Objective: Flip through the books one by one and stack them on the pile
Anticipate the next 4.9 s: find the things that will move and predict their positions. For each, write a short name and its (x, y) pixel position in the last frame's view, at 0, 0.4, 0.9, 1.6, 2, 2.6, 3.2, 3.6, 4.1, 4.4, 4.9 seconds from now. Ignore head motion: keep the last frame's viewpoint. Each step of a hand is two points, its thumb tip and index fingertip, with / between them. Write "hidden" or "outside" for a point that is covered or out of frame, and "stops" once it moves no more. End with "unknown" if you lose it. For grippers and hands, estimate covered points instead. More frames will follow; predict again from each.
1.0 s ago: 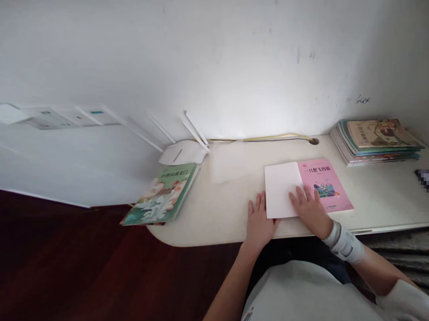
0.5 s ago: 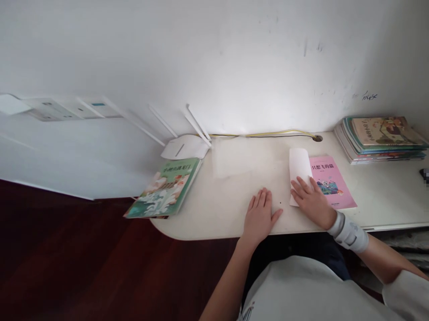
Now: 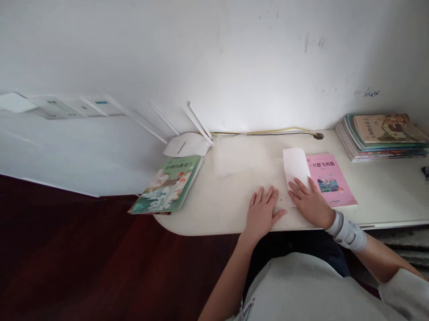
right hand: (295, 201)/(288, 194) (293, 202)/(287, 193) (283, 173)/(281, 156) (288, 174)/(290, 164) (284, 171)/(284, 161) (305, 205)/(296, 200) (298, 208)/(291, 201) (301, 184)/(299, 167) (299, 198)/(297, 175) (296, 212)/(296, 184) (296, 210)/(297, 184)

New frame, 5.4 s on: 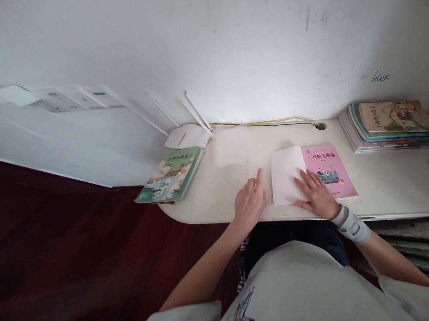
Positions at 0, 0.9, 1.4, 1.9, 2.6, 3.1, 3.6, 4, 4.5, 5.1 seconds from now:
pink picture book: (312, 174) (310, 173) (309, 174) (310, 175) (323, 177) (324, 172) (319, 174) (318, 173) (316, 174) (308, 169)
left hand: (265, 192)/(263, 172) (301, 203)/(304, 190) (299, 206)/(306, 202) (255, 185)/(242, 169) (307, 187)/(301, 161) (299, 160)/(294, 146) (318, 174)/(321, 162) (293, 156)/(289, 154) (292, 149)/(294, 150) (288, 153)/(289, 140)
right hand: (296, 203)/(295, 180) (296, 175)/(293, 158) (294, 180)/(291, 165) (292, 178)/(293, 161) (343, 191)/(339, 180) (349, 181)/(368, 166) (322, 176)/(319, 164) (350, 164)/(352, 166) (344, 157)/(342, 156) (326, 149)/(324, 146)

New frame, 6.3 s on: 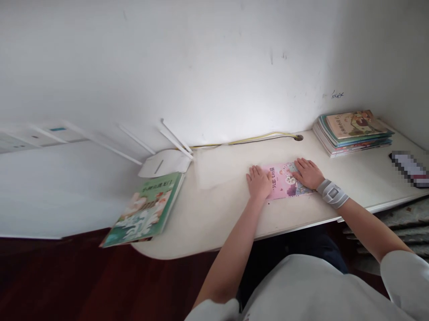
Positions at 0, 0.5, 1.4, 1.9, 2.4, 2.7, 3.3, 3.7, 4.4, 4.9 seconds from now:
pink picture book: (287, 181) (287, 179) (290, 180) (294, 181) (328, 214) (349, 192) (353, 124) (352, 123) (356, 121) (356, 121)
clear plastic book cover: hidden hidden hidden hidden hidden hidden hidden (236, 163) (260, 174) (263, 174)
left hand: (269, 172)/(259, 166) (265, 164)/(259, 156) (265, 166)/(262, 161) (267, 171)/(272, 170) (296, 199)/(299, 196) (295, 207)/(297, 194) (278, 210)/(279, 203) (277, 211)/(280, 203) (234, 176)/(233, 178) (239, 174)/(238, 179)
right hand: (293, 173)/(295, 162) (287, 167)/(288, 161) (306, 159)/(309, 161) (313, 160)/(311, 159) (359, 216)/(357, 218) (381, 186)/(377, 185) (376, 117)/(382, 119) (344, 126)/(350, 128) (296, 174)/(294, 166) (297, 174)/(294, 166)

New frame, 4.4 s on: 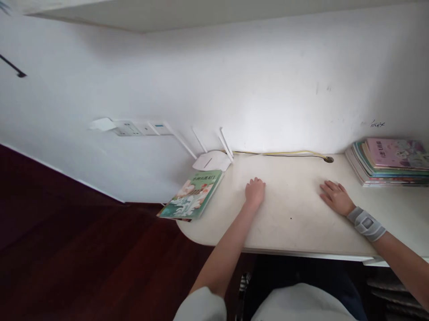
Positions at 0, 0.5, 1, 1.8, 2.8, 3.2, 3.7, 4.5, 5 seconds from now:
green picture book: (193, 194) (193, 194) (193, 194) (193, 194) (242, 178) (290, 197) (288, 201) (290, 196) (298, 197)
clear plastic book cover: (288, 187) (291, 188) (336, 155) (295, 204) (298, 200) (314, 199) (314, 199) (317, 197) (335, 189)
left hand: (263, 184)/(261, 186) (268, 183)/(266, 187) (319, 198)/(324, 188) (254, 213)/(253, 202) (220, 193)/(220, 188) (275, 197)/(277, 197) (271, 208)/(263, 198) (301, 215)/(285, 190) (329, 213)/(333, 207)

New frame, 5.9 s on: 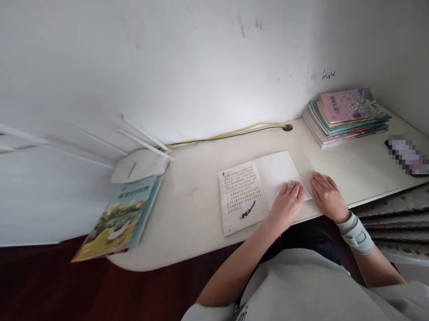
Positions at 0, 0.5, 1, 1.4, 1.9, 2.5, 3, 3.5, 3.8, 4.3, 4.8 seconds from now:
green picture book: (261, 190) (252, 186) (252, 186) (253, 186) (252, 187) (256, 187) (266, 189) (267, 190) stops
clear plastic book cover: (299, 170) (294, 167) (293, 166) (295, 167) (295, 167) (298, 166) (304, 169) (305, 169) stops
left hand: (297, 197)/(302, 188) (286, 192)/(295, 182) (289, 191)/(296, 181) (291, 191)/(298, 180) (291, 191)/(297, 180) (297, 190)/(302, 178) (302, 199)/(305, 189) (306, 200)/(307, 194) (307, 203)/(310, 197) (293, 206)/(302, 196) (296, 204)/(303, 198)
right hand: (314, 189)/(308, 178) (306, 191)/(308, 177) (306, 188)/(303, 179) (309, 186)/(306, 180) (304, 204)/(302, 187) (304, 206)/(305, 182) (310, 198)/(311, 178) (308, 198)/(311, 178) (310, 196)/(311, 178) stops

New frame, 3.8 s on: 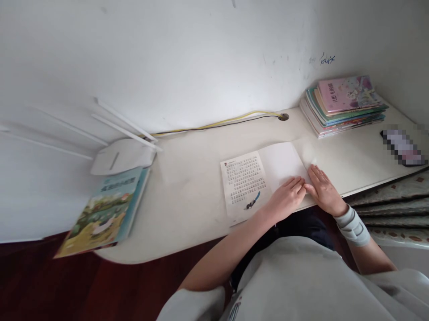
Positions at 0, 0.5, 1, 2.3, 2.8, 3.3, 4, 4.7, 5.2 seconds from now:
green picture book: (265, 181) (264, 180) (264, 182) (265, 174) (269, 177) (270, 176) (271, 177) (272, 176) (274, 175)
clear plastic book cover: (303, 159) (304, 159) (304, 161) (296, 172) (301, 168) (305, 165) (304, 163) (308, 161) (312, 162)
left hand: (303, 193)/(306, 187) (289, 197)/(297, 187) (291, 194)/(299, 189) (228, 187)/(219, 172) (230, 202)/(230, 186) (245, 212)/(237, 189) (251, 219)/(240, 196) (249, 213)/(242, 196) (245, 214)/(240, 196)
right hand: (305, 186)/(307, 169) (307, 182)/(307, 169) (307, 183)/(307, 171) (271, 209)/(262, 185) (291, 195)/(279, 188) (286, 200)/(277, 191) (273, 172)/(273, 150) (268, 179)/(271, 157) (272, 192)/(269, 172)

